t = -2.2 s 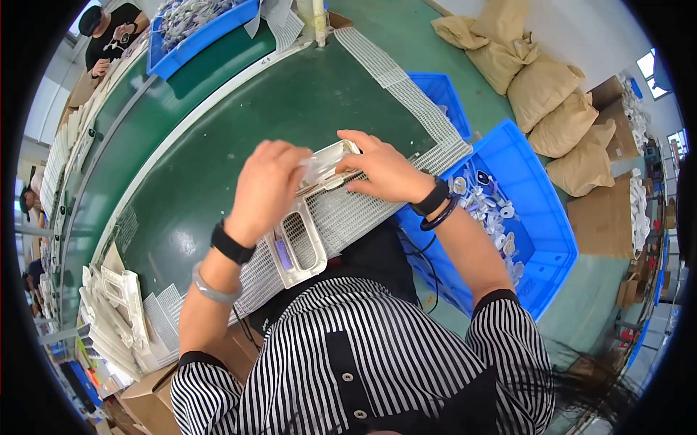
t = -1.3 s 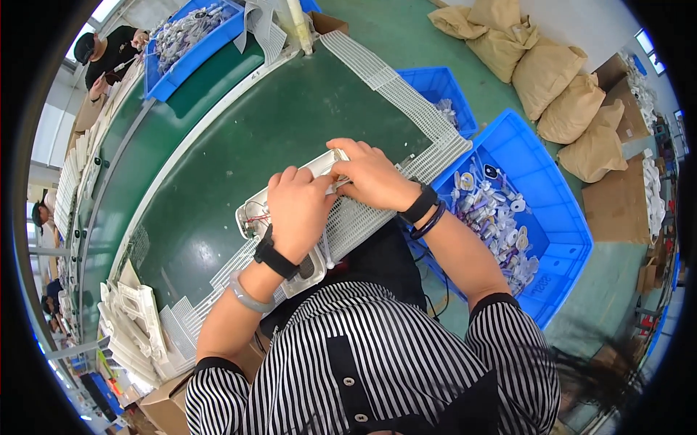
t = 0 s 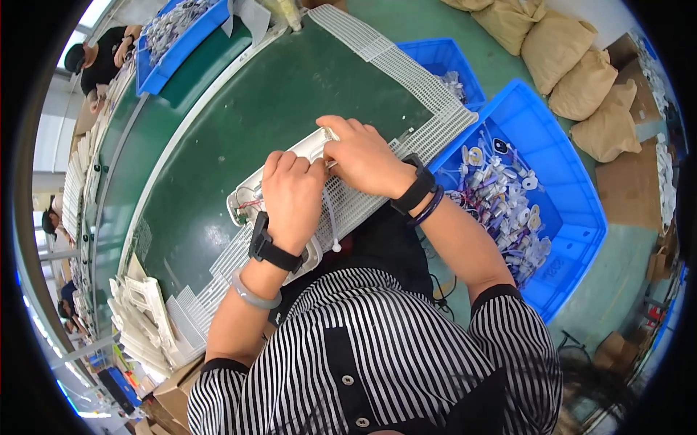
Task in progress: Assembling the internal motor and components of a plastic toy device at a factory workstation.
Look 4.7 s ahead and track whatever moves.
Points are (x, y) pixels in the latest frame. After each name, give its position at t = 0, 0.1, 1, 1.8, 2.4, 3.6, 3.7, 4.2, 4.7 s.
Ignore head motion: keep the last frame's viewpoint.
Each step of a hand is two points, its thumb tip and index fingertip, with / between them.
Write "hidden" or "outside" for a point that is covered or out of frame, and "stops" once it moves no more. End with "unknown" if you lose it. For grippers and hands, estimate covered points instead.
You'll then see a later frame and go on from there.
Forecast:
white toy gun shell with fitted motor: (278, 190) (277, 190) (275, 194) (282, 192) (277, 194) (273, 218) (280, 214) (282, 212) (280, 204)
left hand: (324, 176)/(321, 168) (326, 175)/(322, 166) (314, 182)/(316, 166) (314, 175)/(311, 165) (322, 176)/(316, 164) (268, 234)/(240, 211) (285, 228)/(252, 202) (293, 219)/(259, 206) (220, 265)/(194, 250)
right hand: (336, 169)/(332, 158) (335, 169)/(334, 158) (342, 169)/(339, 158) (332, 170)/(331, 160) (341, 167)/(330, 153) (313, 167)/(313, 164) (315, 168)/(314, 165) (311, 168)/(309, 167) (307, 167)/(307, 163)

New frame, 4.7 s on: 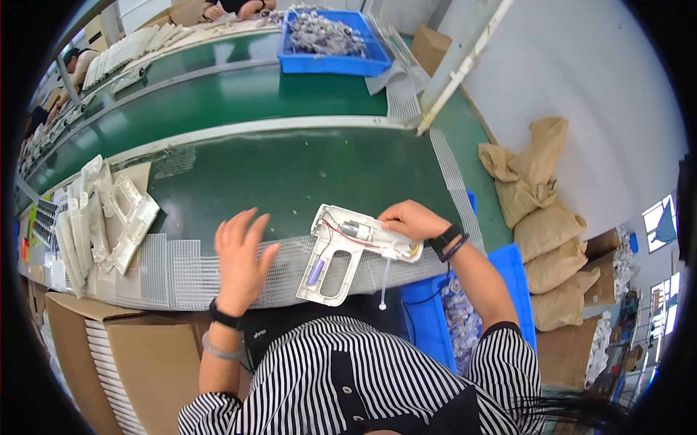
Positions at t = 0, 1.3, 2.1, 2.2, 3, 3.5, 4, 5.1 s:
white toy gun shell with fitted motor: (348, 239) (236, 47) (198, 52) stops
white toy gun shell half: (132, 224) (132, 224) (131, 229) (130, 233) (306, 209) (325, 209) (345, 217) (368, 219)
wired motor assembly with purple battery: hidden hidden hidden hidden hidden hidden (437, 314) (537, 268)
left hand: (273, 249)/(261, 221) (189, 291)/(175, 286) (191, 281)/(168, 276) (192, 281)/(168, 275) (286, 271)/(266, 239) (300, 273)/(305, 234) (319, 280)/(322, 239) (330, 259)/(345, 227)
right hand: (381, 228)/(377, 225) (249, 61)/(249, 58) (160, 230)/(140, 213) (161, 235)/(140, 218) (312, 289)/(304, 265) (460, 344)/(467, 330) (431, 320)/(432, 315) (590, 256)/(584, 248)

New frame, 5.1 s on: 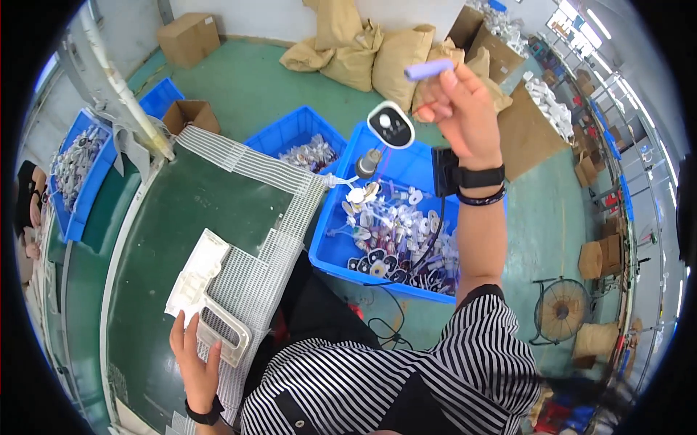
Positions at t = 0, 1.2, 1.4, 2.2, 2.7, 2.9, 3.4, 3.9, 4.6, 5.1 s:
white toy gun shell half: (203, 285) (200, 308) stops
wired motor assembly with purple battery: (372, 161) (177, 298) (193, 277) (192, 268) (185, 282) (172, 292) (166, 273) (168, 312) (220, 238) (192, 292)
left hand: (216, 347)/(194, 318) (150, 307)/(141, 279) (147, 301)/(137, 273) (201, 233)/(221, 240) (142, 284)/(167, 252) (109, 288)/(129, 248) (104, 285)/(114, 274) (96, 261)/(115, 251) (170, 279)/(175, 249) (169, 318)/(169, 305)
right hand: (439, 73)/(420, 70) (226, 152)/(206, 146) (232, 156)/(213, 148) (157, 253)/(141, 246) (180, 264)/(163, 232) (175, 277)/(163, 268) (176, 292)/(169, 256) (184, 304)/(160, 286) (243, 236)/(220, 161) (206, 291)/(191, 276)

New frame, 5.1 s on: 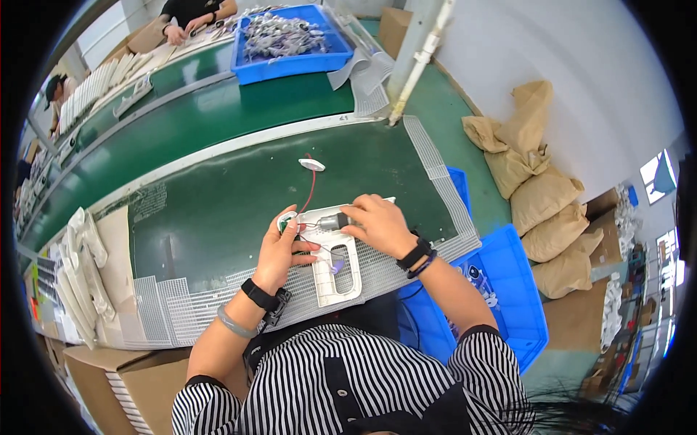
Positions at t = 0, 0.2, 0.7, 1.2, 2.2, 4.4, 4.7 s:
wired motor assembly with purple battery: (332, 222) (345, 221) (346, 221) (347, 219) (343, 220) (338, 224) (334, 224)
left hand: (293, 218)/(294, 209) (304, 229)/(305, 222) (306, 236)/(299, 224) (311, 218)/(298, 207) (311, 224)/(305, 199) (301, 222)/(294, 202) (303, 223)/(296, 202)
right hand: (345, 232)/(344, 212) (359, 231)/(360, 209) (363, 229)/(361, 212) (361, 231)/(362, 216) (358, 232)/(363, 215) (354, 235)/(358, 222) unknown

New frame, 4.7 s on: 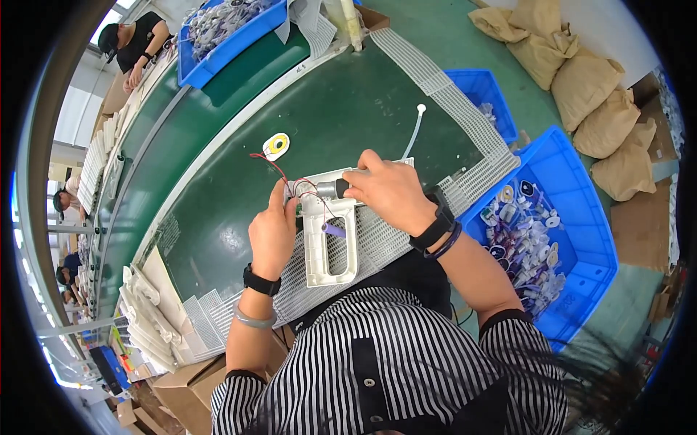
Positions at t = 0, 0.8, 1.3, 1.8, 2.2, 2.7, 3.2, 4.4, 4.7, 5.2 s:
white toy gun shell half: (330, 207) (332, 206) (338, 206) (335, 212) (340, 210) (343, 213) (343, 213) (343, 210) (342, 209) (339, 205)
left hand: (294, 202)/(281, 182) (301, 203)/(285, 183) (336, 230)/(323, 219) (316, 212)/(311, 212) (328, 246)/(315, 235) (339, 255)/(326, 238) (338, 260)/(316, 229) (327, 253)/(318, 226) (325, 252)/(320, 225) (277, 200)/(275, 188)

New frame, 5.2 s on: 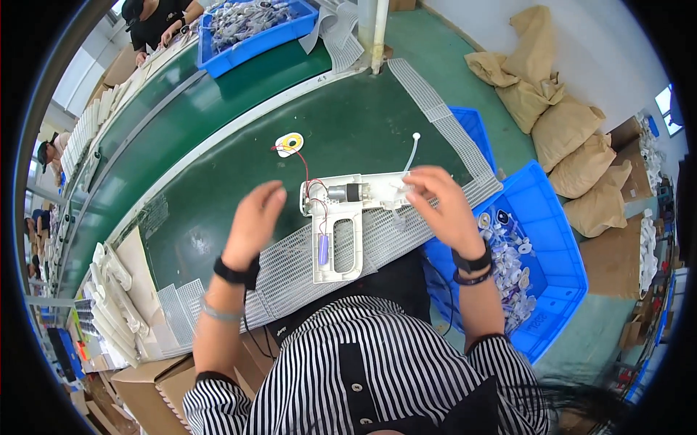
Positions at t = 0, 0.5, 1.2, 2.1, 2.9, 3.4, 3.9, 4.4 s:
wired motor assembly with purple battery: (341, 192) (343, 192) (354, 201) (368, 208) (374, 195) (365, 193) (359, 195) (359, 188)
left hand: (286, 192)/(282, 183) (297, 133)/(302, 124) (344, 229)/(354, 215) (385, 208)/(395, 201) (385, 203)/(396, 192) (396, 192)/(399, 184) (398, 185)/(397, 182) (399, 186)/(395, 186)
right hand: (407, 202)/(405, 181) (407, 241)/(411, 219) (352, 231)/(366, 177) (385, 257)/(406, 232) (408, 227)/(421, 197) (417, 197)/(410, 174) (415, 187)/(411, 168) (413, 188)/(411, 175)

